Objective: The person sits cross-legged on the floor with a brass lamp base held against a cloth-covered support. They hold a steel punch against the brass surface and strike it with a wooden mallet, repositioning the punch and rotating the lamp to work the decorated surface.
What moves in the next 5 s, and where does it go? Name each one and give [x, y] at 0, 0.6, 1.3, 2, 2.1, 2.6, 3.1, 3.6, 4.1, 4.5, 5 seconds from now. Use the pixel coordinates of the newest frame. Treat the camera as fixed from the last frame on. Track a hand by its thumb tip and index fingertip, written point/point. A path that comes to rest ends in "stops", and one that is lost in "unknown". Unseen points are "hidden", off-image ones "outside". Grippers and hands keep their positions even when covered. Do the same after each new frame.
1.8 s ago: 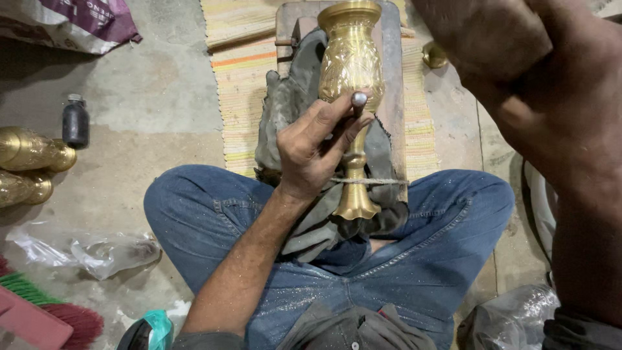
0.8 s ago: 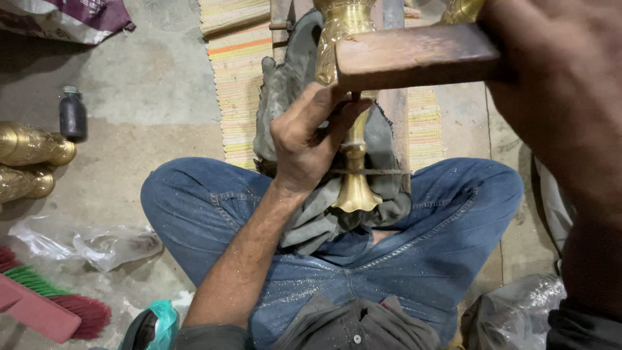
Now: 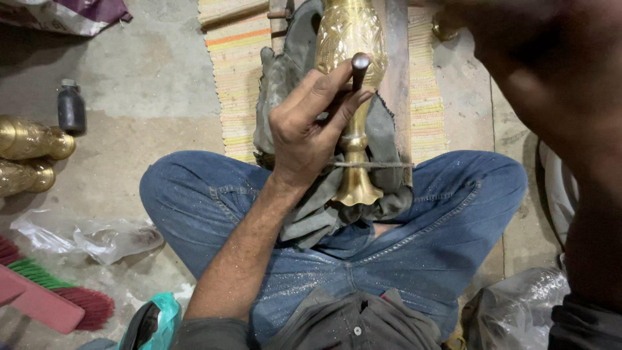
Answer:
steel punch: [358, 76] [359, 84] [359, 83] [358, 83] [358, 77] [358, 87] [358, 83] [326, 69] [292, 59] [353, 69] [360, 79]
wooden mallet: [505, 15] [431, 44] [436, 44] [436, 43] [514, 35] [430, 50] [439, 41] [417, 118] [367, 200] [418, 155] [416, 22]
left hand: [364, 100]/[354, 64] [367, 101]/[357, 70] [365, 103]/[359, 71] [364, 104]/[354, 67] [363, 104]/[355, 68] [364, 104]/[361, 73] [363, 105]/[357, 68] [333, 85]/[326, 53] [302, 70]/[286, 38] [353, 93]/[350, 57] [356, 105]/[358, 72]
right hand: [482, 53]/[485, 28] [482, 52]/[492, 42] [475, 56]/[487, 40] [473, 54]/[476, 22] [470, 55]/[483, 39] [467, 62]/[480, 38] [487, 56]/[484, 54] [423, 138]/[441, 117] [379, 204]/[383, 181] [396, 179]/[403, 149] [453, 43]/[465, 9]

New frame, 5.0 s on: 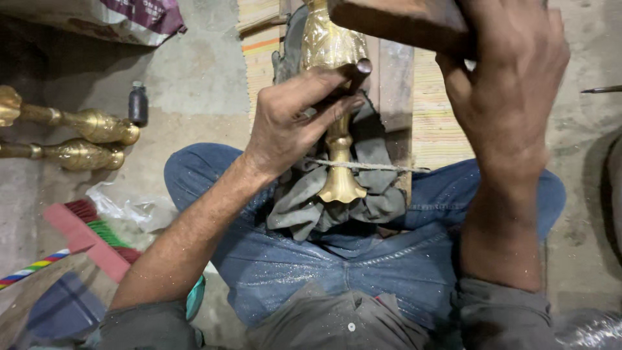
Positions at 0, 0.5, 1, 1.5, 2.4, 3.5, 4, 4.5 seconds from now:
wooden mallet: [413, 21] [460, 35] [456, 34] [414, 50] [417, 47] [420, 54] [437, 46] [475, 40]
right hand: [458, 42]/[462, 6] [445, 57]/[465, 35] [449, 54]/[466, 42] [459, 69]/[472, 51] [463, 63]/[468, 43] [463, 68]/[472, 45] [465, 65]/[473, 46] [474, 73]/[491, 42]

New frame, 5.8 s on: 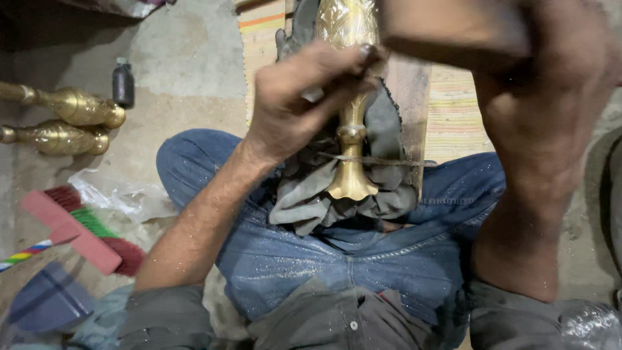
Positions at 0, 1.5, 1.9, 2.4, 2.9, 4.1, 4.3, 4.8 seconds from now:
steel punch: [365, 62] [378, 58] [376, 67] [375, 67] [380, 58] stops
wooden mallet: [459, 31] [560, 33] [454, 35] [452, 34] [573, 45] [515, 37] [486, 38] [561, 50]
left hand: [364, 86]/[368, 46] [376, 90]/[374, 45] [374, 92]/[373, 54] [376, 91]/[375, 54] [378, 89]/[377, 46] [378, 92]/[376, 52] [378, 92]/[374, 52] [378, 90]/[376, 57]
right hand: [494, 52]/[509, 26] [501, 57]/[521, 33] [506, 70]/[525, 48] [501, 63]/[521, 40] [525, 54]/[546, 31] [532, 67]/[543, 27] [530, 75]/[544, 38] [526, 83]/[546, 45]

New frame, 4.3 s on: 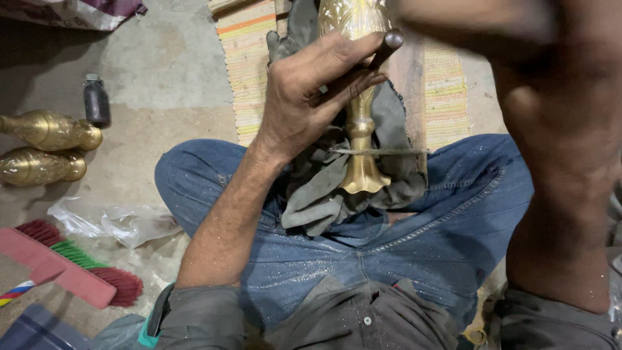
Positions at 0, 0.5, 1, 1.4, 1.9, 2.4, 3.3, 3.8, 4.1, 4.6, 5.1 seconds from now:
steel punch: [382, 54] [384, 55] [378, 64] [356, 38] [379, 51] [372, 61] [376, 59] [377, 57] [380, 48] [373, 58] [365, 52]
wooden mallet: [478, 24] [550, 30] [450, 35] [530, 28] [479, 12] [465, 29] [458, 26] [461, 23] [538, 21] [462, 26] [446, 34]
left hand: [380, 85]/[377, 45] [381, 83]/[380, 50] [380, 85]/[381, 49] [372, 74]/[368, 38] [381, 78]/[379, 36] [382, 79]/[379, 39] [380, 79]/[379, 38] [381, 77]/[379, 38] [380, 79]/[379, 38] [379, 77]/[377, 38] [374, 83]/[375, 46]
right hand: [521, 56]/[534, 20] [518, 64]/[538, 26] [504, 58]/[532, 24] [519, 56]/[526, 19] [511, 43]/[524, 27] [527, 39]/[533, 32] [522, 43]/[532, 33] [527, 40]/[545, 15] [530, 36]/[551, 13] [525, 38]/[544, 22] [510, 37]/[526, 25]

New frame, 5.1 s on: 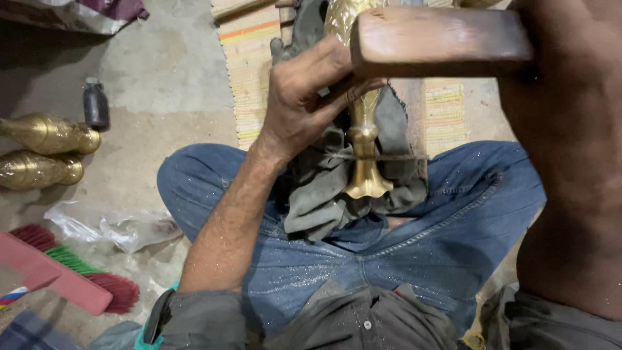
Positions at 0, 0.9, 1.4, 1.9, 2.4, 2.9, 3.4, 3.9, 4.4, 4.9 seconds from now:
steel punch: [369, 60] [355, 49] [374, 80] [375, 77] [375, 74] [377, 74] [377, 78] stops
wooden mallet: [447, 43] [393, 11] [437, 31] [573, 18] [533, 28] [500, 17] [444, 42] [478, 18] [517, 20] [449, 47]
left hand: [377, 90]/[379, 53] [360, 87]/[364, 64] [374, 103]/[375, 70] [374, 103]/[372, 69] [373, 104]/[372, 71] [374, 103]/[374, 65] [375, 101]/[377, 65] [376, 105]/[378, 69] stops
right hand: [509, 47]/[525, 36] [442, 34]/[459, 15] [470, 49]/[486, 17] [482, 35]/[505, 18] [481, 49]/[508, 32] [474, 49]/[501, 35] [479, 50]/[506, 29] [474, 46]/[503, 21] [480, 60]/[509, 31] [495, 55]/[520, 36]

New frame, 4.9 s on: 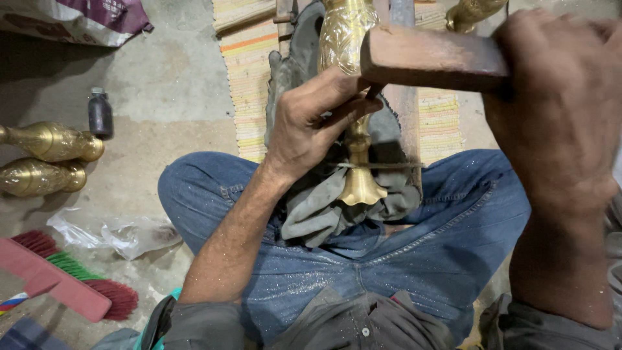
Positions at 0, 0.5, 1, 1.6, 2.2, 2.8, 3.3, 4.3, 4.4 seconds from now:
engraved brass lamp base: [353, 74] [353, 74] [353, 74] [353, 74] [353, 74] [353, 74] [351, 87] [349, 73] [349, 73]
steel punch: [373, 91] [377, 87] [377, 88] [376, 91] [209, 29] [221, 33] [252, 25] [375, 92] [377, 84]
wooden mallet: [439, 59] [481, 43] [463, 48] [511, 49] [440, 74] [428, 84] [347, 8] [412, 27] [410, 25]
left hand: [372, 112]/[376, 81] [373, 114]/[378, 81] [372, 114]/[376, 79] [370, 113]/[376, 82] [235, 42]/[223, 18] [232, 38]/[222, 17] [264, 33]/[253, 9] [373, 107]/[379, 78] [373, 107]/[377, 78]
right hand: [483, 67]/[505, 49] [493, 56]/[506, 48] [480, 66]/[498, 55] [485, 77]/[501, 70] [419, 93]/[439, 82] [404, 105]/[422, 86] [343, 86]/outside [443, 59]/[448, 11] [442, 60]/[445, 15]

